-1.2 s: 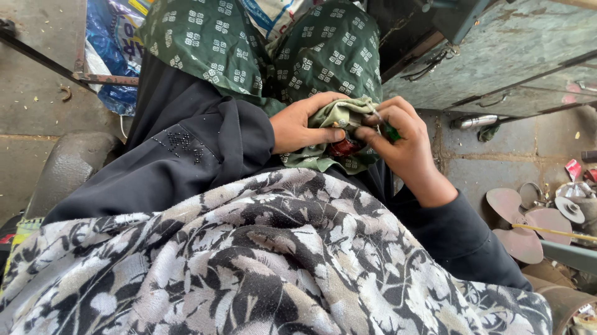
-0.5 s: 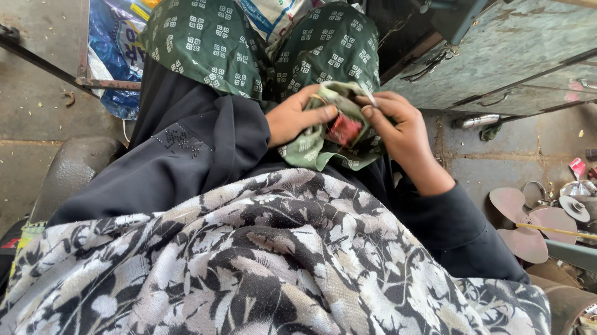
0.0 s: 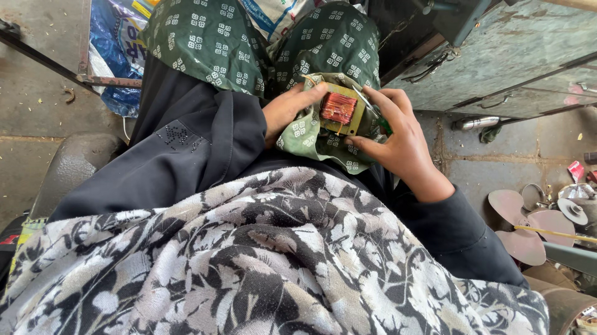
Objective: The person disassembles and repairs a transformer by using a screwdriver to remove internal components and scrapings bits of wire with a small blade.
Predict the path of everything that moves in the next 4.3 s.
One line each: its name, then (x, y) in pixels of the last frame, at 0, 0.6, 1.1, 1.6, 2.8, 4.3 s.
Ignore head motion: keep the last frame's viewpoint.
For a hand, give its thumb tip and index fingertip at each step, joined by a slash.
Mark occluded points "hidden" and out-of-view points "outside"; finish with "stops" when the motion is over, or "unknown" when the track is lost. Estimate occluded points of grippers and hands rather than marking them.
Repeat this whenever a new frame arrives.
small transformer with copper coil: (340, 109) (343, 111) (345, 112) (339, 91) (345, 91) (340, 79)
green-handled screwdriver: (382, 122) (379, 122) (377, 121) (395, 143) (361, 124) (387, 113)
left hand: (323, 87)/(334, 88) (333, 132)/(330, 86) (333, 131)/(325, 77) (331, 107)/(331, 91) (348, 113)/(314, 74) (341, 102)/(317, 68)
right hand: (350, 142)/(366, 86) (354, 140)/(368, 88) (357, 138)/(370, 93) (386, 150)/(385, 114) (364, 152)/(362, 117) (385, 129)/(385, 105)

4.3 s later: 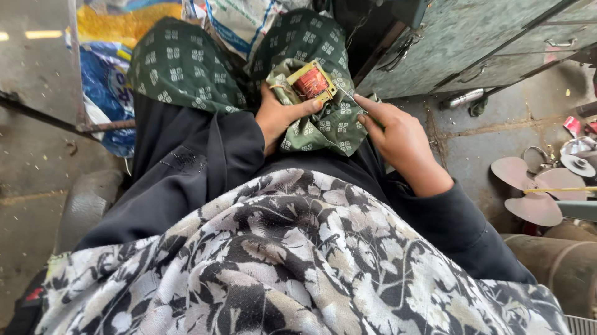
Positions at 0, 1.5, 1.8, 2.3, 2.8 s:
small transformer with copper coil: (312, 84) (310, 104) (314, 112) (316, 115) (318, 115)
green-handled screwdriver: (361, 106) (375, 105) (349, 81) (345, 71) outside
left hand: (316, 105)/(289, 78) (305, 128)/(294, 82) (310, 136)/(299, 82) stops
right hand: (362, 121)/(358, 99) (358, 114)/(361, 102) (328, 94)/(331, 84) (329, 80)/(332, 76) outside

